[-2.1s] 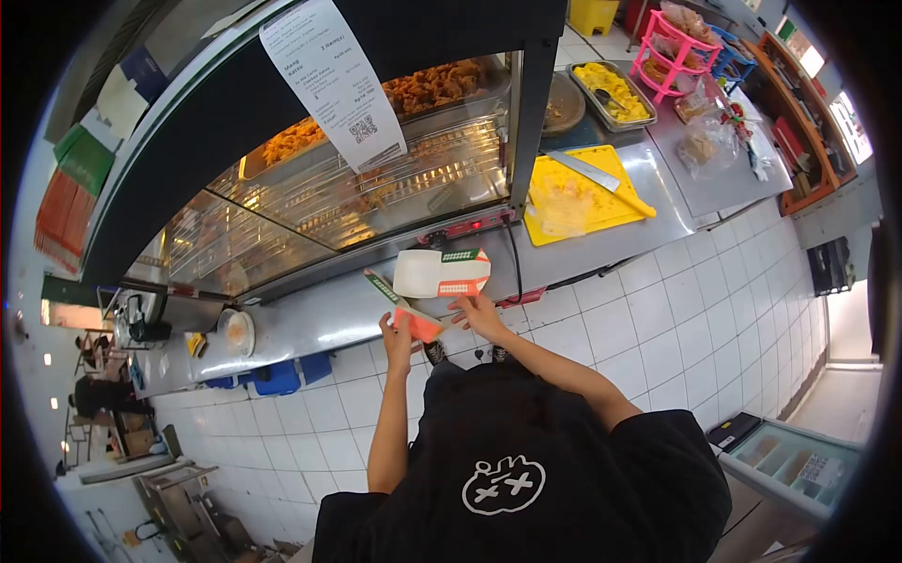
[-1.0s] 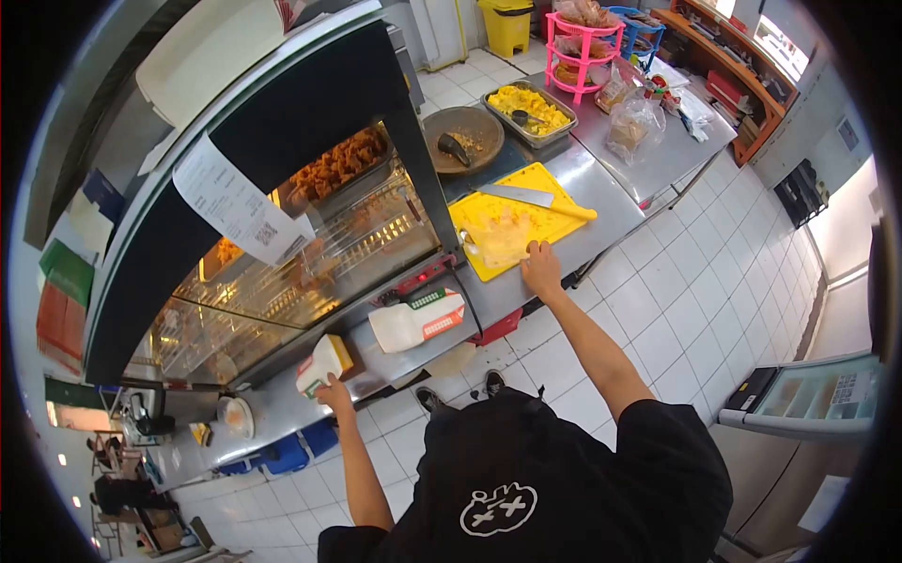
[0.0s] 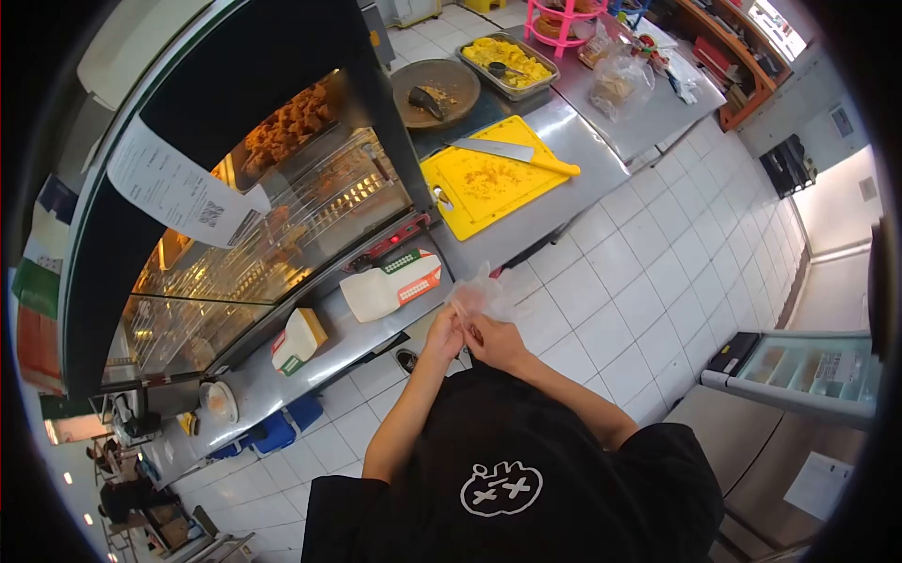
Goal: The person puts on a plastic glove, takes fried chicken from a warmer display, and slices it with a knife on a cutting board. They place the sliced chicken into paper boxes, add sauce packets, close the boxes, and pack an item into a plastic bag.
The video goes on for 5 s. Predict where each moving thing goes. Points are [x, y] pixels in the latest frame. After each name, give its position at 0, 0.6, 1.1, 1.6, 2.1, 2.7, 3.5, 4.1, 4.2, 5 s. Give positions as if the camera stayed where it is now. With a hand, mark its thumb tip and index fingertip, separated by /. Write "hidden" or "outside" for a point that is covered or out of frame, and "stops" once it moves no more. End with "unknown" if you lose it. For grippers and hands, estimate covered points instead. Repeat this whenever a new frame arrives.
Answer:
fried chicken fillet: hidden hidden hidden hidden hidden hidden [146, 369] [225, 430] [255, 429] [484, 277]
sliding glass warmer door: [176, 335] [176, 335] [176, 335] [168, 341] [193, 312] [228, 247] stops
clear plastic glove: [476, 298] [341, 350] hidden hidden hidden hidden hidden hidden hidden hidden
left hand: [460, 300]/[473, 294] [306, 359]/[319, 327] [232, 416]/[241, 380] [155, 391]/[155, 385] [160, 383]/[162, 370] [140, 275]/[138, 275] [117, 382]/[122, 364] [189, 446]/[189, 421] [217, 439]/[221, 418] [463, 248]/[495, 250]
right hand: [469, 331]/[472, 325] [379, 375]/[377, 369] [325, 435]/[324, 427] [346, 385]/[348, 381] [344, 407]/[347, 404] [367, 411]/[369, 407] [233, 358]/[215, 331] [227, 397]/[215, 379] [268, 411]/[264, 401] [596, 250]/[591, 246]

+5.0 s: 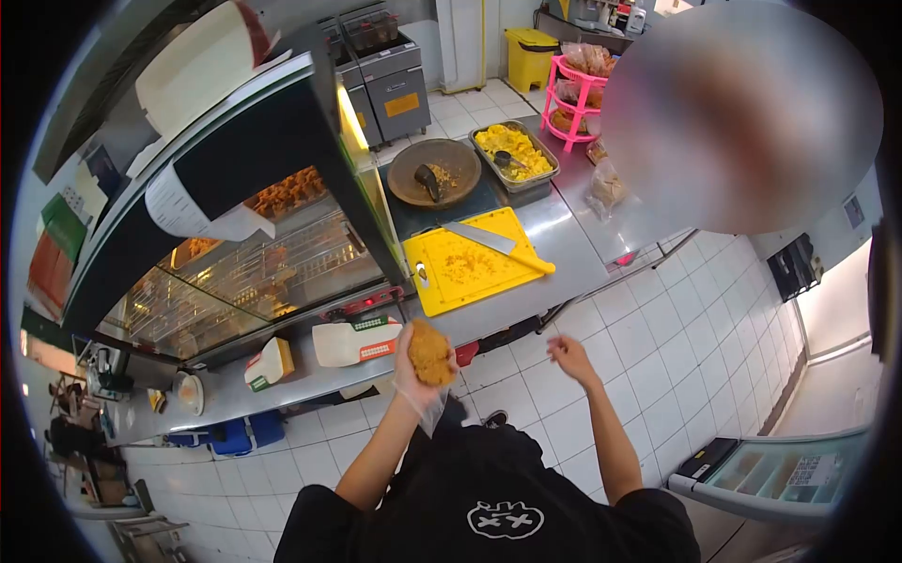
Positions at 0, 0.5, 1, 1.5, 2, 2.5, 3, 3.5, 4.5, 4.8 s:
yellow-handled knife: [500, 246] [502, 243] [501, 241] [519, 231] [516, 221] [508, 254] [507, 252] [506, 249] [506, 242] [505, 241]
fried chicken fillet: [430, 353] [447, 171] [433, 163] [476, 266] [484, 257] stops
left hand: [406, 325]/[437, 332] [468, 155]/[456, 154] [468, 141]/[444, 133] [497, 238]/[471, 231] [493, 230]/[469, 220] [463, 208]/[457, 214] [457, 212]/[454, 222] [464, 201]/[457, 216] stops
right hand: [550, 347]/[548, 342] [547, 285]/[546, 264] [536, 265]/[534, 252] [565, 244]/[564, 246] [556, 233]/[558, 240] [537, 255]/[542, 255] [534, 254]/[540, 252] [533, 251]/[537, 249] [533, 246]/[540, 245] [533, 241]/[539, 240]

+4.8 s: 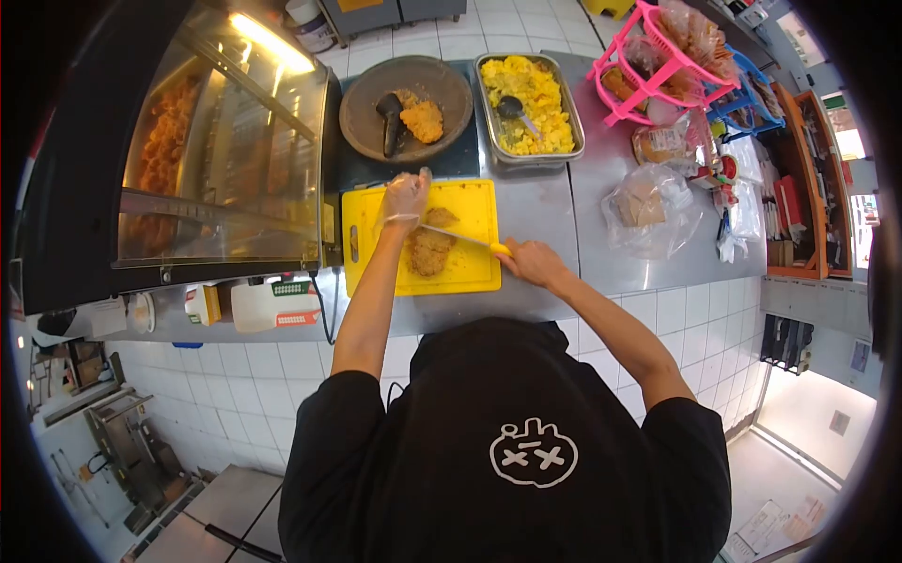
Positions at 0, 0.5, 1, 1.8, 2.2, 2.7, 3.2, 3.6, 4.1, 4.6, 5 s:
yellow-handled knife: [464, 238] [446, 263] [437, 272] [474, 255] [478, 245] [424, 259] [445, 259] [460, 258] [469, 265] [462, 256] [464, 248]
fried chicken fillet: [431, 242] [431, 242] [431, 242] [427, 242] [440, 224] [393, 240] [260, 342] [243, 303] [257, 305] stops
left hand: [428, 169]/[417, 184] [407, 200]/[399, 212] [385, 206]/[378, 226] [432, 283]/[424, 254] [455, 262]/[468, 217] [394, 225]/[381, 215] [239, 347]/[245, 331] [244, 286]/[243, 290] [250, 291]/[250, 293] [251, 292]/[249, 282] [212, 309]/[212, 296]
right hand: [498, 253]/[511, 246] [479, 285]/[494, 279] [473, 290]/[489, 281] [514, 291]/[523, 294] [504, 279]/[501, 301] [459, 299]/[474, 309] [488, 292]/[491, 313] [500, 292]/[503, 314] [507, 300]/[511, 320] [500, 289]/[505, 309] [506, 286]/[509, 303]

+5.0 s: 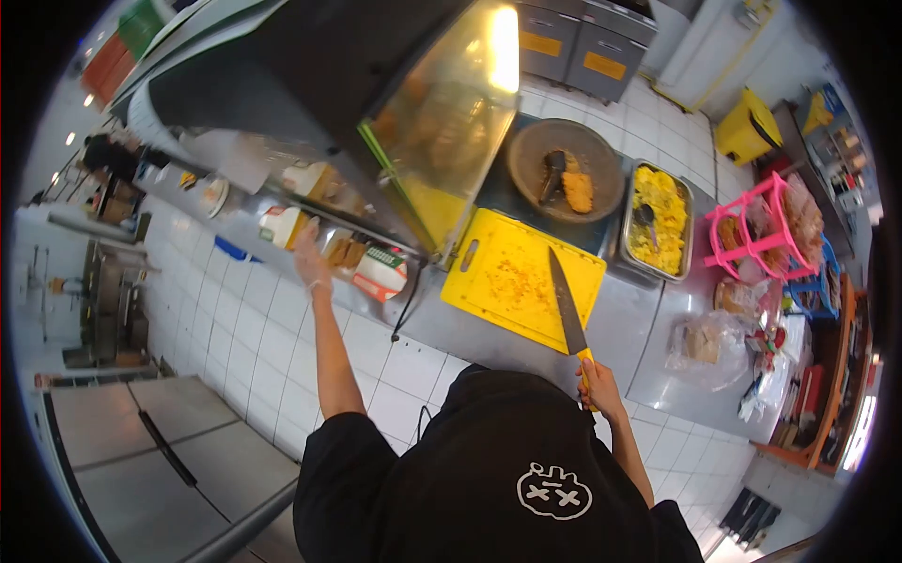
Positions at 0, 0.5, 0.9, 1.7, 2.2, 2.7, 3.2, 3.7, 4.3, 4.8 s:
yellow-handled knife: [568, 312] [582, 309] [606, 327] [592, 299] [564, 297] [562, 300] [561, 297] [556, 303] [557, 305] [550, 308]
fried chicken fillet: [578, 190] [578, 190] [578, 195] [544, 277] stops
left hand: [311, 236]/[315, 225] [591, 205]/[584, 195] [578, 195]/[595, 190] [541, 298]/[545, 279] [553, 225]/[550, 224] [561, 227]/[553, 228] [546, 230]/[539, 229] [548, 232]/[539, 228] [542, 231]/[534, 228] [539, 233]/[530, 231]
right hand: [587, 360]/[580, 375] [591, 357]/[583, 371] [605, 376]/[593, 388] [606, 350]/[600, 359] [595, 326]/[600, 323] [586, 328]/[592, 327] [586, 323]/[594, 322] [578, 330]/[587, 331] [579, 330]/[589, 331] [571, 334]/[582, 335]

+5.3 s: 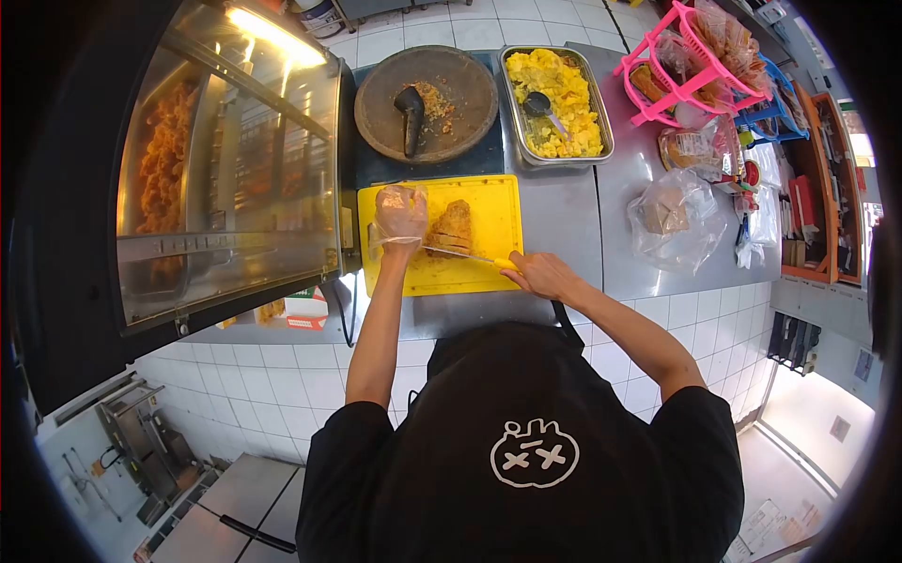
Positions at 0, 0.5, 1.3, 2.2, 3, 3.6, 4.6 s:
yellow-handled knife: [471, 256] [470, 254] [482, 235] [496, 215] [514, 267] [514, 337] [436, 251]
fried chicken fillet: [450, 229] [450, 229] [450, 229] [450, 229] [457, 236] [438, 252] [251, 373]
left hand: [421, 193]/[412, 194] [419, 195]/[410, 198] [438, 175]/[428, 190] [449, 172]/[436, 188] [478, 247]/[480, 206] [434, 230]/[425, 214] [229, 383]/[234, 363]
right hand: [505, 273]/[519, 265] [504, 268]/[517, 258] [515, 252]/[527, 243] [524, 236]/[533, 227] [526, 282]/[524, 305] [491, 313]/[493, 313] [507, 266]/[508, 251]

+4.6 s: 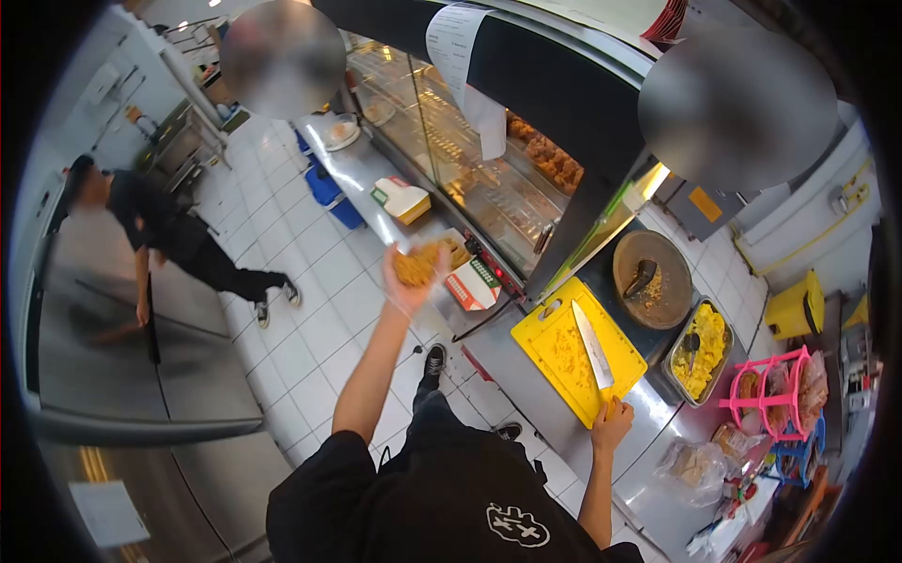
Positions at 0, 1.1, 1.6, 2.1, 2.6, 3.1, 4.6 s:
white, orange and green paper box: hidden hidden hidden hidden hidden outside [410, 187]
fried chicken fillet: [417, 265] [414, 212] stops
clear plastic glove: hidden hidden [549, 333] [547, 334] [603, 339] [583, 351] [583, 351]
left hand: [394, 245]/[417, 243] [401, 178]/[405, 173] [538, 332]/[573, 294] [556, 328]/[579, 294] [398, 117]/[407, 108] outside [350, 165]/[379, 150]
right hand: [607, 405]/[616, 398] [461, 332]/[464, 326] [446, 363]/[502, 353] [529, 364]/[538, 334] [563, 336]/[583, 337] [536, 364]/[536, 363] [423, 330]/[535, 340]

